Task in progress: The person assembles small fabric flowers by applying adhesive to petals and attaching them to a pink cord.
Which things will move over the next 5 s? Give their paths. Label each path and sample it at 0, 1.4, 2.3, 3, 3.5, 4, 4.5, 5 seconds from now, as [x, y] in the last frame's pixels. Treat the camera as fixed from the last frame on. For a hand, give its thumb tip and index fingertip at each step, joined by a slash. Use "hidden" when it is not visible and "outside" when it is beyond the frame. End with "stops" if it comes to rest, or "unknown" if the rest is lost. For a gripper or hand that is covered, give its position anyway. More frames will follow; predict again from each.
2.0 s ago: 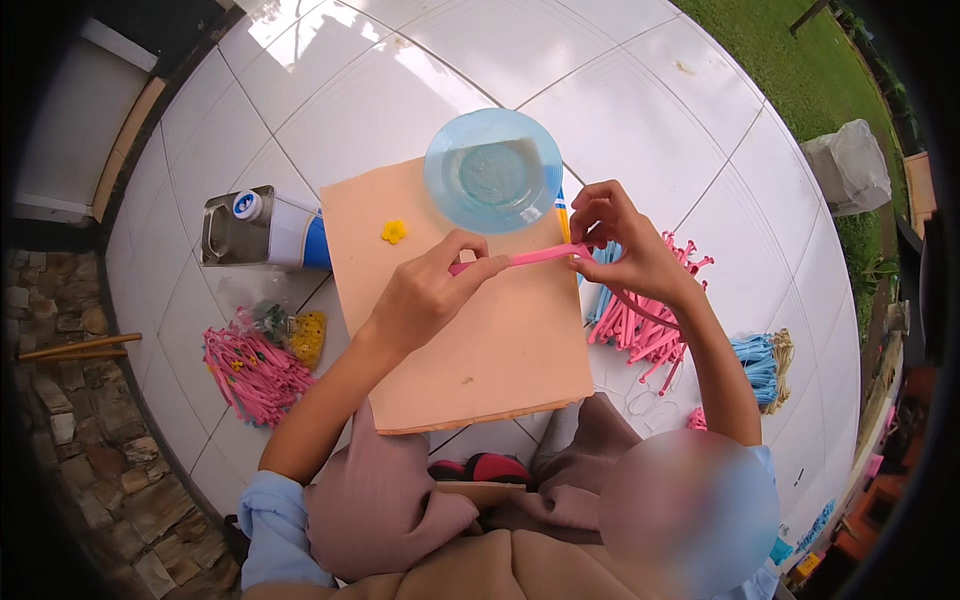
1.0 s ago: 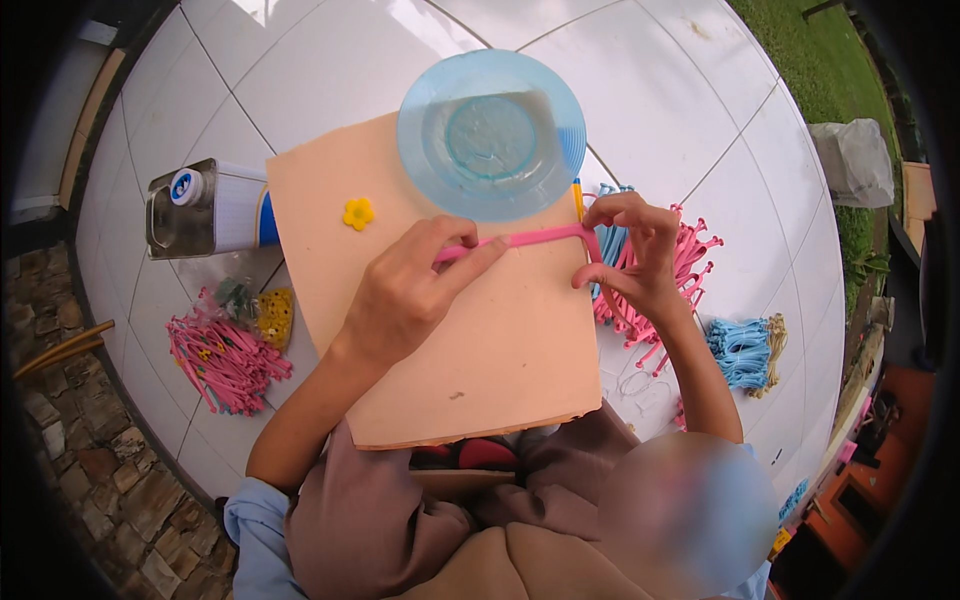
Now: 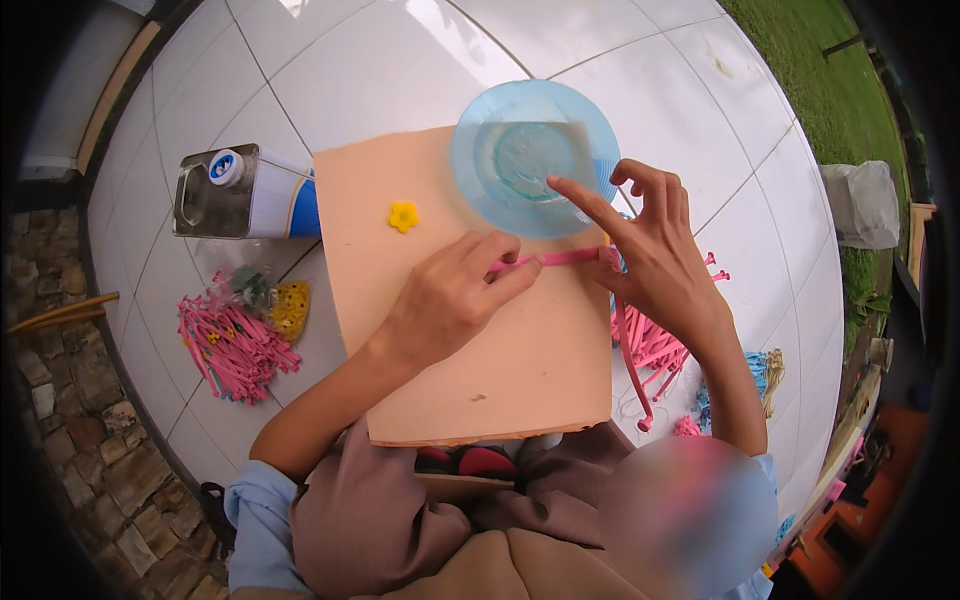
pink rubber strap: [573, 256] [588, 257] outside [726, 595] [738, 416] [589, 279] [594, 276] [605, 281]
left hand: [501, 287]/[534, 262] [504, 283]/[533, 258] outside unknown
right hand: [611, 251]/[567, 186] [602, 271]/[642, 227] unknown

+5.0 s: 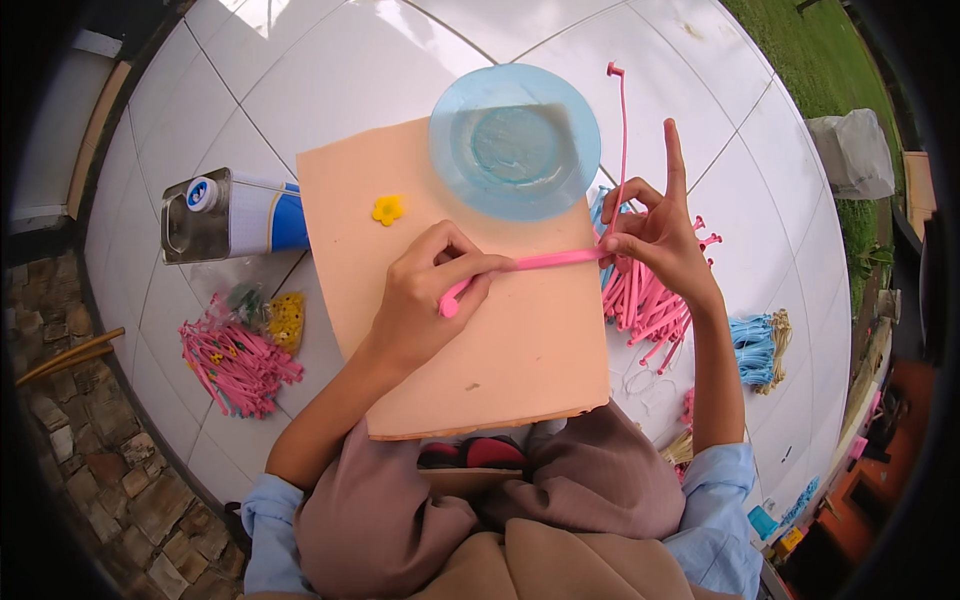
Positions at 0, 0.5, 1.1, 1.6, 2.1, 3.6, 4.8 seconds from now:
pink rubber strap: [578, 256] [578, 255] [550, 261] [563, 258] [625, 304] [346, 242] [355, 241]
left hand: [481, 275]/[505, 260] [475, 297]/[522, 264] [478, 298]/[531, 258] [485, 297]/[529, 258] [521, 309]/[543, 287] [328, 259]/[320, 253] [343, 268]/[328, 246]
right hand: [605, 236]/[669, 127] [596, 234]/[655, 132] [600, 249]/[567, 246] [602, 245]/[575, 239] [657, 301]/[715, 248] [357, 273]/[379, 244] [369, 275]/[380, 238]

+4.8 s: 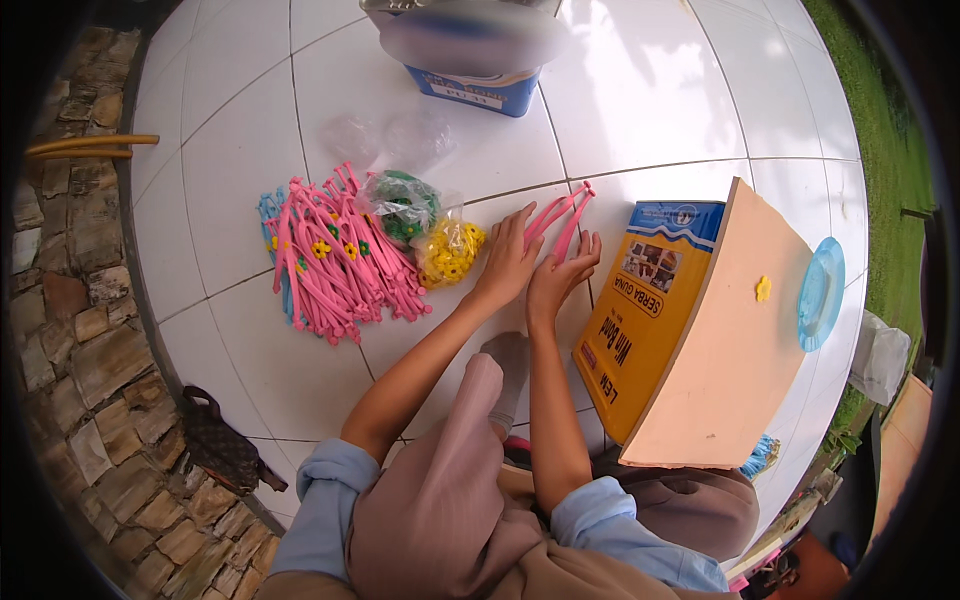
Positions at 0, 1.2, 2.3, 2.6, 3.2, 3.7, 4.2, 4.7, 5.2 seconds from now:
pink rubber strap: [564, 214] hidden [548, 236] stops
pink rubber strap: hidden [730, 362] [849, 529] [846, 517] hidden hidden [792, 421] [769, 374] [771, 379]
left hand: [539, 233]/[531, 200] [718, 371]/[725, 354] [839, 515]/[841, 498] [826, 534]/[834, 517] [821, 550]/[826, 531] unknown
right hand: [556, 255]/[592, 230] [721, 384]/[745, 374] unknown

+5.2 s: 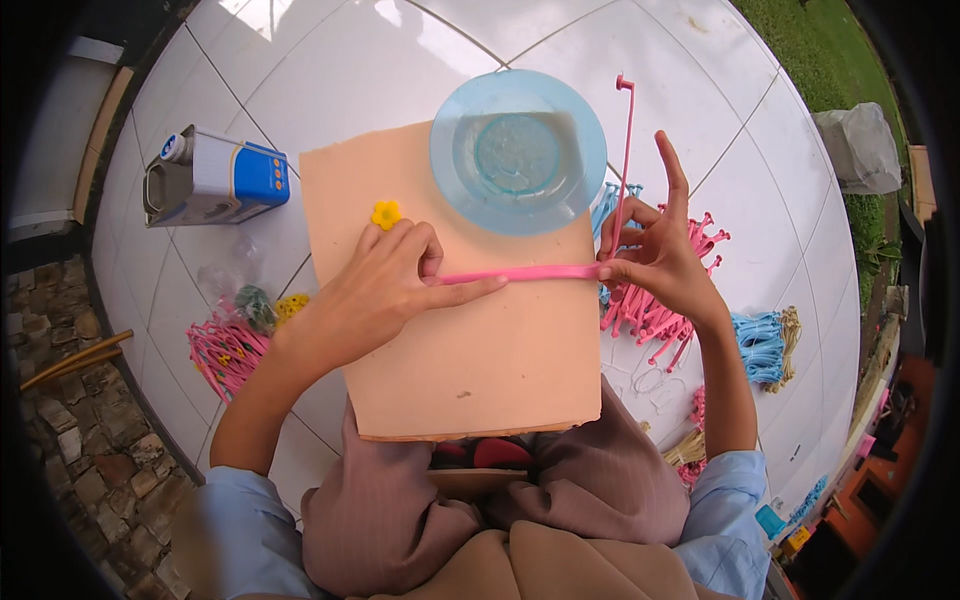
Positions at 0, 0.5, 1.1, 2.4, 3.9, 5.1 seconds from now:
left hand: [429, 292]/[493, 286] [429, 293]/[494, 288] [498, 327]/[534, 281] [479, 297]/[538, 274] [490, 303]/[528, 276] [490, 300]/[530, 273]
right hand: [595, 268]/[659, 139] [600, 265]/[647, 138] [599, 258]/[639, 144] [606, 254]/[649, 171] [618, 248]/[551, 191] [598, 251]/[598, 224]

